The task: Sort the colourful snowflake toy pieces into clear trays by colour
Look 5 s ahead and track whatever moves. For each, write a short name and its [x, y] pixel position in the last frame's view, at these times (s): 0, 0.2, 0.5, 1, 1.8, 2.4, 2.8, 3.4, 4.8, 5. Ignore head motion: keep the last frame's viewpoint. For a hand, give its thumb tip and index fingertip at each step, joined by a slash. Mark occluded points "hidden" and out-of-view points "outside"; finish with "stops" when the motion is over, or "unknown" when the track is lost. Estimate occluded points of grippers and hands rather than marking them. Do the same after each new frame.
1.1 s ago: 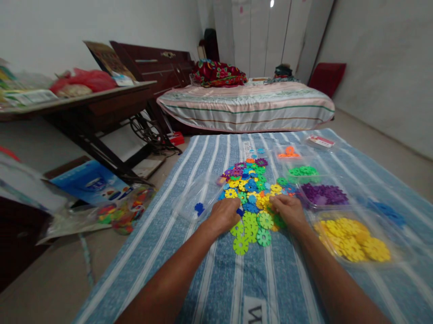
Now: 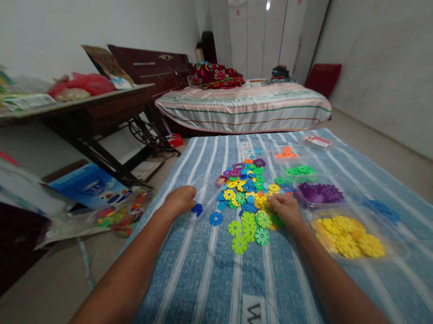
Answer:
dark blue snowflake piece: hidden hidden hidden hidden [242, 215] [242, 214] [208, 197] hidden [188, 211] [188, 211]
lime green snowflake piece: [235, 228] [235, 228] [235, 228] [235, 228] [235, 228] [235, 228] [235, 228] [235, 228] [236, 223] [216, 199]
left hand: [192, 203]/[194, 201] [195, 192]/[194, 192] [227, 205]/[226, 207] [251, 222]/[249, 216] [236, 222]/[236, 220] [239, 217]/[240, 217] [206, 196]/[206, 199] [214, 207]/[214, 211] [233, 222]/[233, 219] [215, 199]/[213, 197]

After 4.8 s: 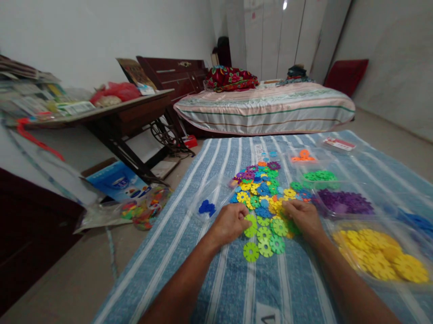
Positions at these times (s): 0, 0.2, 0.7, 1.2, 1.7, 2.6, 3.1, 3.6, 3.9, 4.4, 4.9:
lime green snowflake piece: [250, 225] [230, 200] [225, 192] stops
lime green snowflake piece: [251, 252] [251, 252] [251, 252] [251, 252] [251, 252] [217, 193] stops
left hand: [247, 223]/[247, 221] [229, 199]/[227, 197] [222, 193]/[222, 190] [221, 188]/[221, 189] [246, 253]/[244, 249] [214, 191]/[214, 192] [214, 185]/[216, 186] [253, 226]/[248, 230] [265, 243]/[259, 233] [265, 249]/[264, 236] [259, 246]/[263, 242]

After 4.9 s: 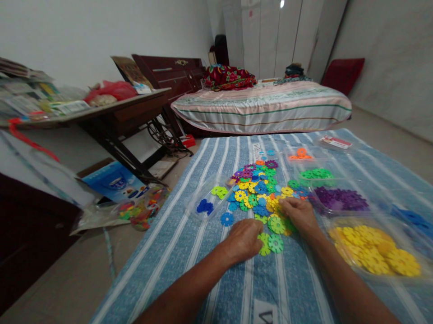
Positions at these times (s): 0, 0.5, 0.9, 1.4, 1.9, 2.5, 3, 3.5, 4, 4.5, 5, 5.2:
lime green snowflake piece: [263, 240] [261, 248] [220, 188] [219, 189] [217, 191] [217, 191] [217, 191] hidden hidden hidden hidden hidden
lime green snowflake piece: [265, 248] [265, 248] [265, 248] [265, 248] [265, 248] [268, 244] [251, 227] [217, 191] stops
left hand: [257, 244]/[261, 240] [254, 244]/[261, 243] [218, 189]/[220, 187] [216, 187]/[219, 187] [243, 217]/[241, 223] [270, 248]/[265, 242] [248, 224]/[249, 225] [215, 188]/[217, 188] [214, 184]/[216, 185] [256, 220]/[252, 223] [264, 220]/[257, 217] [256, 220]/[254, 223]

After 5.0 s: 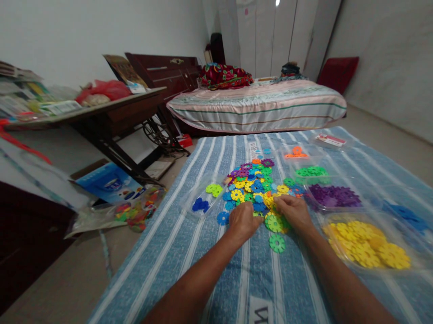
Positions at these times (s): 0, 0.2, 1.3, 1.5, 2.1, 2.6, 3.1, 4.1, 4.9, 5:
lime green snowflake piece: [258, 216] [257, 216] [209, 186] stops
lime green snowflake piece: [271, 221] [271, 221] [271, 221] [271, 221] [271, 221] [275, 220] [272, 220] [232, 187] [235, 194] [235, 194]
left hand: [260, 219]/[254, 216] [252, 218]/[250, 221] [203, 185]/[206, 186] [203, 183]/[204, 183] [252, 212]/[249, 216] [279, 227]/[270, 218] [272, 223]/[266, 225] [229, 188]/[229, 193] [231, 196]/[231, 200] [229, 194]/[230, 199]

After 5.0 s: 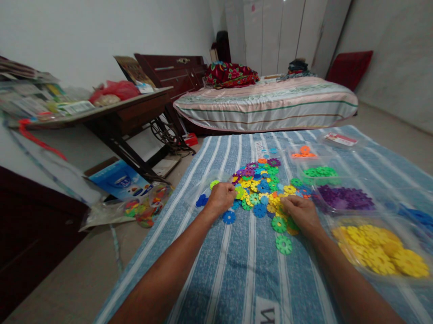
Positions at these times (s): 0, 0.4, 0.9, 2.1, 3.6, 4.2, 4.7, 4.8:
lime green snowflake piece: [240, 193] [222, 181] [219, 184] stops
mint green snowflake piece: [283, 245] [283, 245] [283, 245] [283, 245] [283, 245] [283, 245] [280, 225] [274, 229]
left hand: [235, 193]/[236, 197] [218, 181]/[219, 183] [213, 185]/[213, 187] [284, 246]/[282, 240] [245, 192]/[239, 185] [243, 188]/[238, 181] stops
right hand: [281, 198]/[286, 212] [281, 198]/[287, 212] [280, 198]/[285, 212] [282, 196]/[286, 209] [280, 195]/[284, 210] [280, 196]/[283, 191] [273, 233]/[278, 214] [270, 236]/[274, 217]

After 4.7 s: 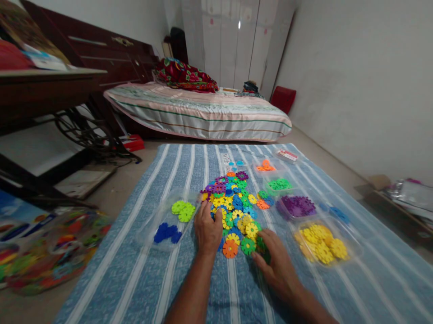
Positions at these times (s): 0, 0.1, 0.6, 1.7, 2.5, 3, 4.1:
mint green snowflake piece: [260, 247] [255, 252] [251, 234] [263, 194] stops
right hand: [253, 255]/[255, 234] [250, 260]/[252, 237] [252, 232]/[248, 225] [268, 200]/[264, 201] [250, 255]/[248, 245] [256, 247]/[252, 250] [244, 247]/[241, 237]

